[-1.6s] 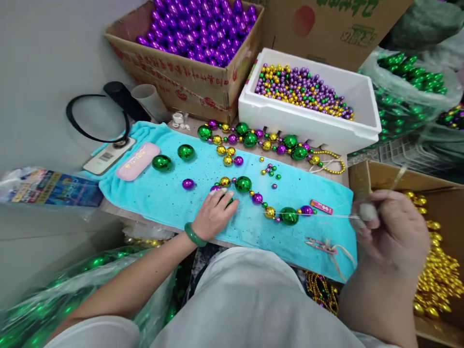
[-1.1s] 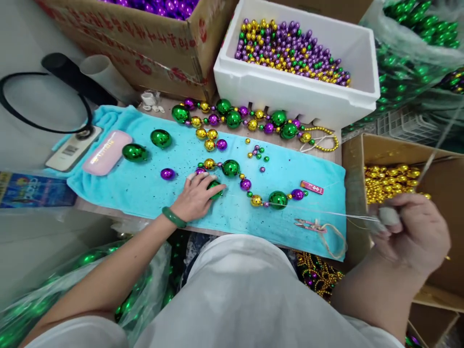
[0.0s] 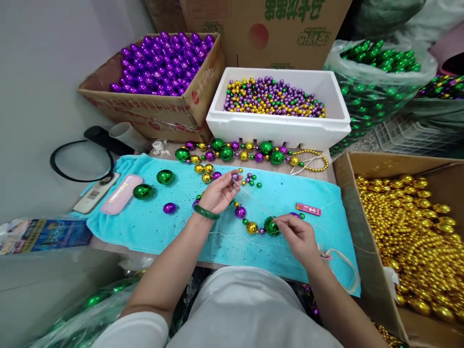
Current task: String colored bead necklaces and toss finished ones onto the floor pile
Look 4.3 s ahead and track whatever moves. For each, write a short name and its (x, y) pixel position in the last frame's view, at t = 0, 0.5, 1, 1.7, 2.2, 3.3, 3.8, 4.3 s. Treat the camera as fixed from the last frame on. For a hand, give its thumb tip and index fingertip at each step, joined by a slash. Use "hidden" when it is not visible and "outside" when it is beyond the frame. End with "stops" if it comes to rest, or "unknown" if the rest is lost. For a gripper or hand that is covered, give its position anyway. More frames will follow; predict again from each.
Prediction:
long beading needle: (255, 199) (254, 200) (252, 200) (253, 196) (242, 201) stops
small lilac bead: (235, 177) (232, 177) (229, 177) (254, 197) (255, 210) stops
medium gold bead: (207, 178) (207, 178) (207, 178) (205, 174) (217, 178) (225, 183) stops
left hand: (233, 175)/(237, 172) (230, 175)/(230, 174) (228, 175)/(226, 174) (214, 174)/(211, 173) (218, 183)/(216, 171) (223, 187)/(226, 177) (226, 189)/(229, 177) (220, 180)/(218, 168)
right hand: (277, 221)/(273, 225) (276, 221)/(272, 226) (273, 220)/(269, 224) (266, 214)/(263, 216) (260, 215)/(258, 219) stops

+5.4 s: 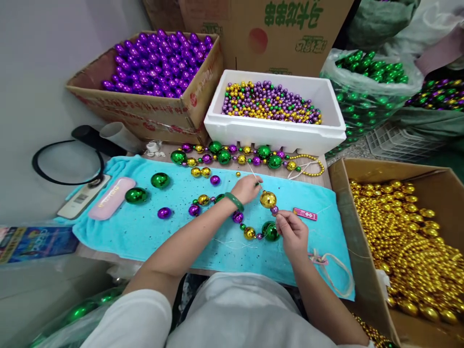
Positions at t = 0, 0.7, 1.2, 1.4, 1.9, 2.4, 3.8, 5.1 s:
long beading needle: (265, 193) (246, 196) (240, 197) (234, 196) (222, 199) (211, 215) (219, 210) (241, 200)
small lilac bead: (275, 210) (262, 212) (255, 211) (247, 210) (239, 217) (234, 223) (238, 218) (221, 245)
medium gold bead: (268, 199) (253, 203) (247, 203) (240, 202) (233, 209) (225, 218) (229, 213) (226, 236)
small green bead: (257, 184) (224, 174) (220, 179) (229, 189) (223, 201) (209, 212) (215, 208) hidden
medium purple bead: (165, 213) (165, 213) (165, 213) (165, 213) (170, 205) (175, 198) (208, 199) (238, 230)
left hand: (259, 187)/(262, 186) (223, 175)/(222, 167) (223, 182)/(218, 162) (228, 193)/(224, 170) (181, 197)/(183, 191) (172, 198)/(175, 190) (205, 207)/(193, 187) (235, 173)/(240, 177)
right hand: (278, 216)/(273, 217) (266, 216)/(263, 222) (256, 215)/(257, 218) (244, 215)/(249, 219) (233, 223)/(237, 224) (227, 228)/(233, 230) (232, 225)/(238, 225) (250, 220)/(250, 222)

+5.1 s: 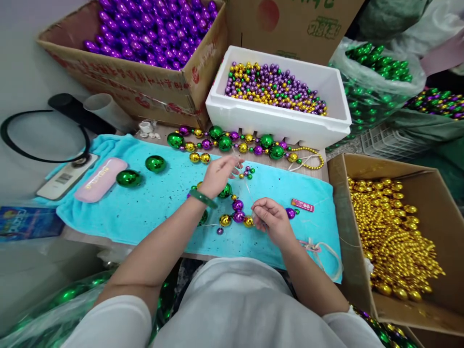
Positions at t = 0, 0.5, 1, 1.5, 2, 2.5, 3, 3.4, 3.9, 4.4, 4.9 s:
long beading needle: (246, 188) (260, 184) (242, 186) (239, 185) (240, 184) (233, 195) (227, 194) (227, 195) (230, 198) (213, 190) (216, 178)
large green bead: (155, 163) (155, 163) (155, 163) (155, 163) (156, 161) (191, 173) (193, 175) (199, 180) (213, 190) (222, 214) (226, 222)
small gold bead: hidden hidden (224, 160) (220, 161) (253, 199) (248, 203) (248, 206) (246, 206) (245, 206) hidden hidden
left hand: (240, 159)/(245, 164) (246, 172)/(248, 170) (220, 158)/(223, 155) (226, 164)/(218, 152) (166, 159)/(156, 150) (183, 173)/(193, 164) (181, 173)/(199, 164) (190, 181)/(203, 167) (206, 197)/(217, 174) (223, 197)/(239, 191) (214, 176)/(238, 165)
right hand: (255, 208)/(253, 210) (267, 206)/(265, 209) (257, 206)/(257, 209) (256, 206)/(256, 209) (255, 203)/(255, 204) (250, 207)/(251, 210) (250, 210)/(251, 214) (249, 210)/(250, 215) (246, 210)/(246, 213) (235, 217)/(236, 207) (232, 216)/(232, 219)

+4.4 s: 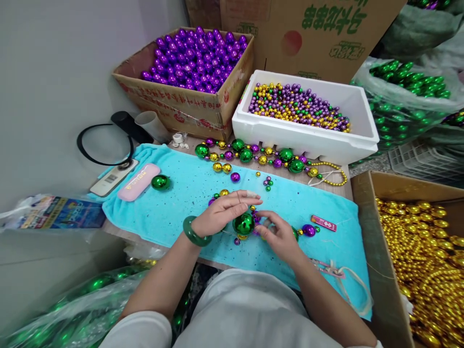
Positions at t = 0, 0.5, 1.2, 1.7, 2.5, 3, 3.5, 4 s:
long beading needle: (239, 200) (243, 189) (374, 161) (337, 177) (304, 191) (272, 200) (267, 200) (266, 200)
large green bead: (244, 223) (246, 232) (281, 237) (264, 251) stops
medium purple bead: hidden hidden (253, 242) (243, 234) stops
small gold bead: hidden hidden (266, 239) (254, 241) stops
small lilac bead: hidden hidden (269, 185) (269, 185) (262, 177) (257, 172) (250, 171) (251, 173)
left hand: (248, 207)/(262, 202) (246, 188)/(267, 178) (258, 261)/(263, 238) (217, 227)/(220, 222) (268, 185)/(268, 184) (253, 171)/(257, 169) (246, 171)/(250, 169) (250, 174)/(250, 171)
right hand: (255, 228)/(255, 218) (254, 227)/(253, 229) (322, 213)/(319, 216) (337, 262)/(337, 264) (300, 224)/(298, 226) (287, 224)/(284, 225) (283, 226)/(280, 228) (283, 226)/(281, 228)

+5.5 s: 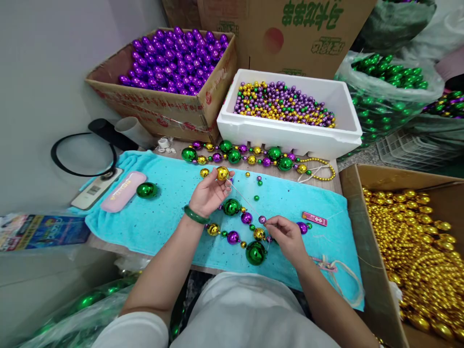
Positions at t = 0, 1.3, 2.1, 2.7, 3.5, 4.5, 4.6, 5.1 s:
long beading needle: (248, 204) (277, 194) (258, 196) (258, 198) (255, 195) (251, 195) (252, 195) (255, 198)
small lilac bead: (262, 219) (284, 214) (272, 216) (271, 216) (267, 213) stops
medium gold bead: (223, 174) (280, 202) (265, 206) (264, 206) (261, 204) stops
small green bead: (257, 198) hidden (238, 171) (245, 181) (254, 193) stops
medium purple bead: (225, 179) (225, 179) hidden hidden (226, 178) (233, 170) (234, 171) (245, 183)
left hand: (218, 168)/(226, 171) (262, 192)/(262, 189) (234, 169)/(241, 165) (246, 175)/(249, 178) (232, 183)/(231, 175) (232, 168)/(231, 166) (237, 172)/(233, 165) (250, 188)/(246, 174)
right hand: (266, 225)/(266, 229) (286, 220)/(285, 221) (276, 221)/(274, 224) (273, 221)/(274, 224) (269, 220)/(269, 220) stops

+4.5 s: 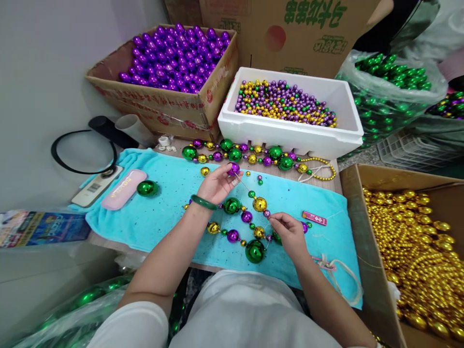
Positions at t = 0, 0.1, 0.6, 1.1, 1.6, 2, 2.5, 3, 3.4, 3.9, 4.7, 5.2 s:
long beading needle: (252, 194) (252, 194) (255, 197) (251, 184) (268, 191) (253, 202) (256, 202) (260, 192) (255, 192) (253, 192) (257, 194) (236, 203)
large green bead: (147, 189) (147, 189) (147, 189) (147, 189) (147, 189) (147, 189) (147, 189) (147, 189) (147, 189) (147, 189) (147, 189) (177, 183)
medium gold bead: (260, 204) (259, 204) (257, 203) (248, 230) (247, 231) (247, 231) (246, 232) (250, 229) stops
small green bead: (252, 194) (252, 194) (252, 193) (256, 220) hidden hidden hidden hidden hidden hidden hidden hidden
medium purple bead: (233, 169) (235, 170) (247, 182) (253, 205) (259, 221) (251, 235) (259, 236) (265, 226) (265, 228) (265, 228) (262, 228) (249, 233)
small gold bead: (248, 173) (248, 173) (248, 173) (248, 173) (248, 173) (248, 173) (248, 168) (249, 163) (241, 163) (236, 164) (259, 199) (250, 221)
left hand: (233, 166)/(232, 165) (237, 171)/(234, 164) (251, 187)/(246, 173) (257, 191)/(261, 190) (280, 223)/(291, 223) (262, 201)/(269, 202) (258, 172)/(260, 173) (248, 163)/(252, 162) (238, 162)/(242, 160) (235, 163)/(238, 162) (187, 174)/(186, 168) (184, 186)/(181, 177)
right hand: (270, 219)/(270, 221) (269, 218)/(269, 221) (269, 217)/(269, 220) (261, 233)/(258, 225) (274, 236)/(266, 216) (249, 230)/(246, 232) (266, 222)/(262, 224) (271, 219)/(267, 216) (270, 219)/(266, 219) (269, 220)/(266, 221) (268, 221)/(266, 221) (253, 227)/(253, 229)

